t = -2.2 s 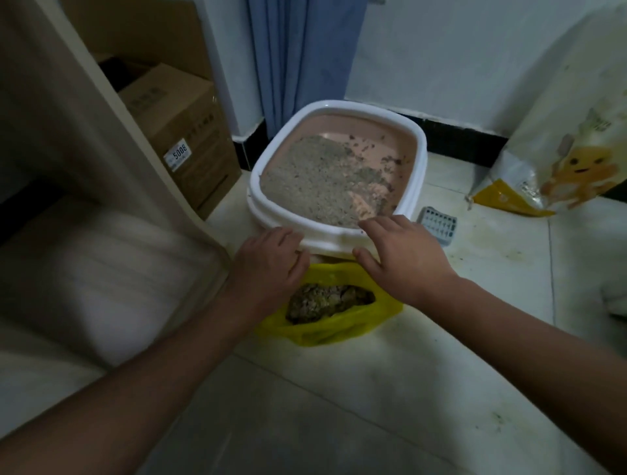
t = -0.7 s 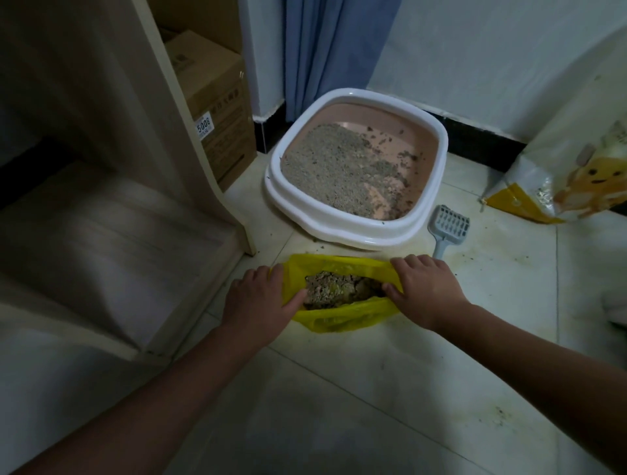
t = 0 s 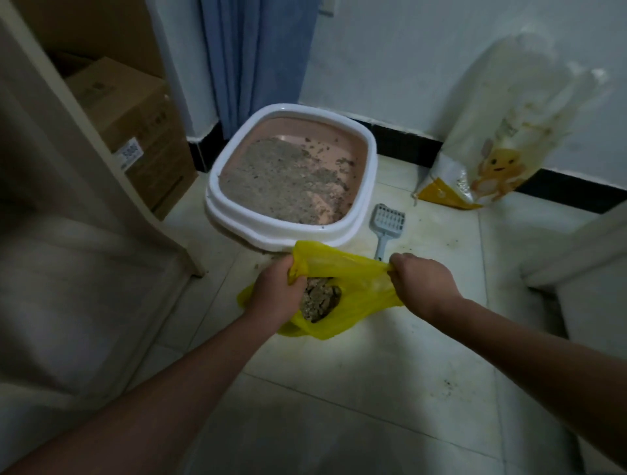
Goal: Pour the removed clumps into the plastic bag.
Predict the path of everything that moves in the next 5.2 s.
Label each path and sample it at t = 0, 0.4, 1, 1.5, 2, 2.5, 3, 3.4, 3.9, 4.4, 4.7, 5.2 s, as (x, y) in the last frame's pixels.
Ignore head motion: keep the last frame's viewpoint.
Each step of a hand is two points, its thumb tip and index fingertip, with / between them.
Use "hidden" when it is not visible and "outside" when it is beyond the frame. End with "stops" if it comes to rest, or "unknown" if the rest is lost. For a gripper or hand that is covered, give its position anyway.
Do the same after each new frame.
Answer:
yellow plastic bag of litter clumps: (333, 292) (393, 287) (392, 293) (391, 281) (392, 281) (405, 278) (393, 280) (380, 287) (382, 299) (381, 301) (381, 303) (385, 308)
left hand: (302, 274)/(298, 278) (373, 257)/(371, 256) (367, 280)/(355, 279) (375, 242)/(378, 240) (380, 285)/(363, 213) (380, 220)/(372, 233) (362, 214)/(369, 229) (364, 232)/(364, 245) (390, 267)/(403, 259) (369, 275)/(377, 276) (368, 282)/(373, 274) (380, 290)/(376, 287)
right hand: (391, 268)/(396, 274) (459, 275)/(460, 280) (449, 271)/(461, 293) (420, 264)/(429, 240) (445, 259)/(448, 256) (480, 233)/(481, 241) (463, 233)/(455, 229) (441, 247)/(430, 237) (401, 244)/(396, 245) (402, 259)/(406, 272) (393, 263)/(394, 264) (385, 287)/(381, 289)

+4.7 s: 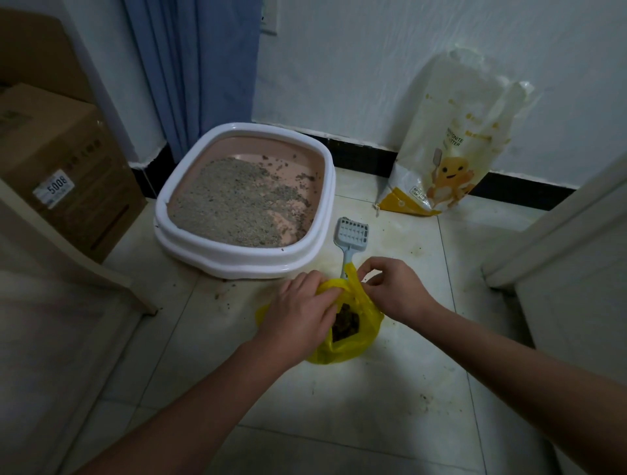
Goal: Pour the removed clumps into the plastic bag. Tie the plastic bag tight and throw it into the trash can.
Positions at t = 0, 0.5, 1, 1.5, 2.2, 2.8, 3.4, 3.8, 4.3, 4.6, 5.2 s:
yellow plastic bag of litter clumps: (347, 325) (352, 331) (334, 329) (336, 331) (325, 328) (336, 332) (336, 338) (328, 335) (336, 315) (339, 268) hidden
left hand: (331, 306)/(336, 296) (343, 314)/(340, 310) (326, 306)/(320, 307) (313, 316)/(307, 318) (273, 320)/(267, 323) (331, 329)/(323, 295) (335, 330)/(330, 317) (324, 324)/(319, 315) (329, 298)/(327, 297) (329, 247)/(334, 241) unknown
right hand: (355, 282)/(356, 283) (349, 309)/(346, 311) (370, 300)/(370, 303) (396, 299)/(395, 306) (416, 302)/(414, 308) (357, 320)/(353, 293) (383, 313)/(378, 295) (389, 316)/(386, 295) (395, 302)/(395, 284) (396, 274)/(395, 255) unknown

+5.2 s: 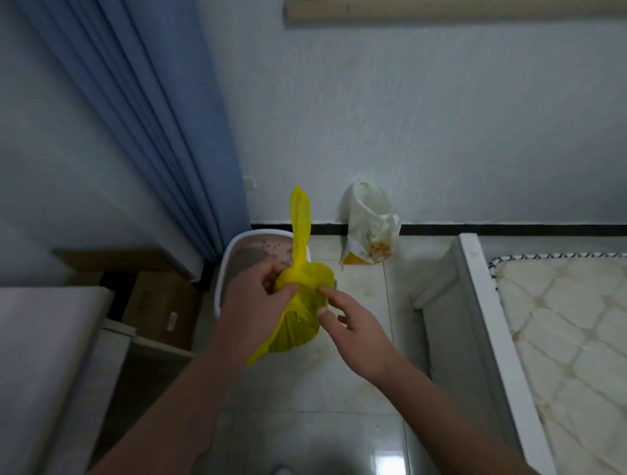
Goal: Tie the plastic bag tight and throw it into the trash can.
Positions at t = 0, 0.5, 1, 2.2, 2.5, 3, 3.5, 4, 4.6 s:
yellow plastic bag of litter clumps: (299, 313) (167, 366) hidden hidden hidden hidden hidden hidden hidden
left hand: (295, 283)/(292, 284) (195, 254)/(157, 246) unknown
right hand: (319, 307)/(318, 285) (222, 410)/(228, 305) unknown

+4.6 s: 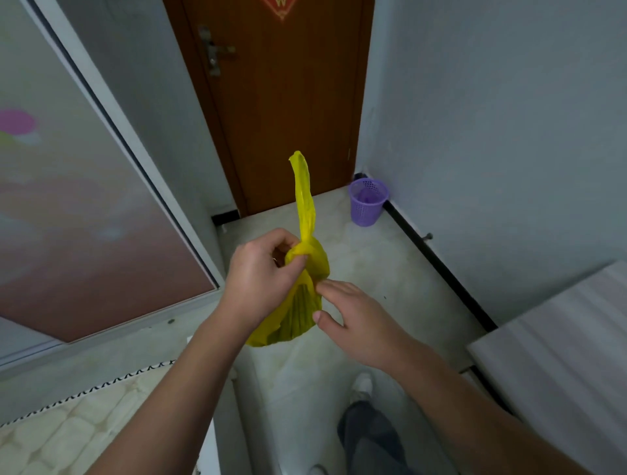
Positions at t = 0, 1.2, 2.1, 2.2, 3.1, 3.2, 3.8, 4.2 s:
yellow plastic bag of litter clumps: (296, 302) (323, 150) (352, 111) (355, 110) (361, 120) (362, 125) (349, 167) (354, 182)
left hand: (301, 255)/(301, 252) (324, 111)/(324, 109) (356, 79)/(357, 76) (359, 79)/(360, 76) (363, 93)/(365, 88) (363, 97)/(365, 94) (353, 145)/(354, 143) (358, 160)/(358, 159)
right hand: (315, 308)/(311, 287) (327, 138)/(325, 134) (356, 98)/(356, 91) (360, 97)/(359, 91) (360, 101)/(365, 101) (360, 107)/(364, 107) (353, 157)/(356, 155) (356, 176)/(360, 172)

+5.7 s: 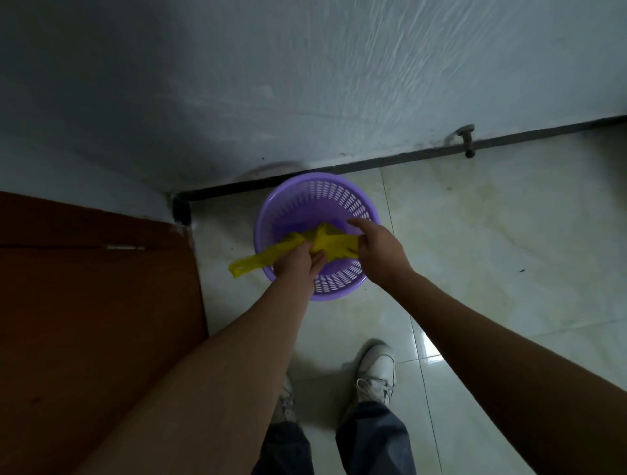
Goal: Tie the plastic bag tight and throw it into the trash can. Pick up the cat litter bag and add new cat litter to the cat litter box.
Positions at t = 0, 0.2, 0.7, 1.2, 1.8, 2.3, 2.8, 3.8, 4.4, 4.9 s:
left hand: (316, 243)/(314, 239) (307, 245)/(308, 251) (310, 240)/(307, 247) (306, 254)/(298, 244) unknown
right hand: (357, 234)/(348, 220) (350, 243)/(342, 230) (343, 245)/(339, 235) (344, 260)/(343, 235) unknown

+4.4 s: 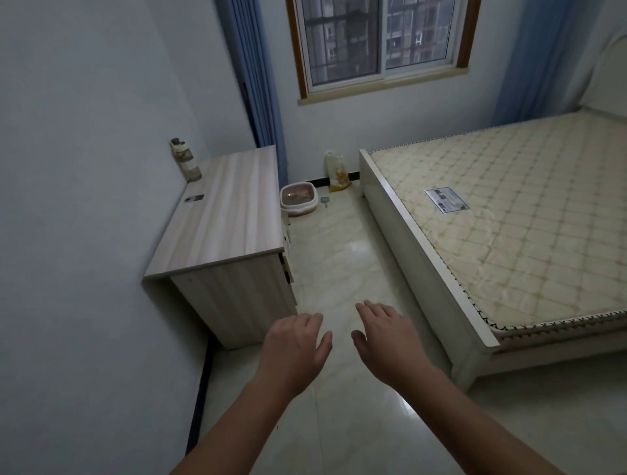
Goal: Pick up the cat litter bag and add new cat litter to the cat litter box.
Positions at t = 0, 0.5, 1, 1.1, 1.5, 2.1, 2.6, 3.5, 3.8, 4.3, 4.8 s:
left hand: (328, 330)/(319, 324) (323, 279)/(319, 278) (306, 232)/(303, 233) (309, 224)/(307, 227) (328, 188)/(323, 192) (319, 161)/(316, 167) (320, 138)/(317, 144) (312, 121)/(310, 126) (308, 117)/(307, 121) (308, 110)/(306, 112) (306, 129)/(305, 134)
right hand: (351, 324)/(357, 295) (339, 281)/(346, 262) (321, 238)/(329, 225) (324, 230)/(332, 218) (340, 194)/(345, 187) (332, 162)/(335, 158) (329, 139)/(332, 137) (320, 121)/(321, 121) (316, 117)/(317, 116) (317, 113)/(318, 113) (315, 131)/(316, 130)

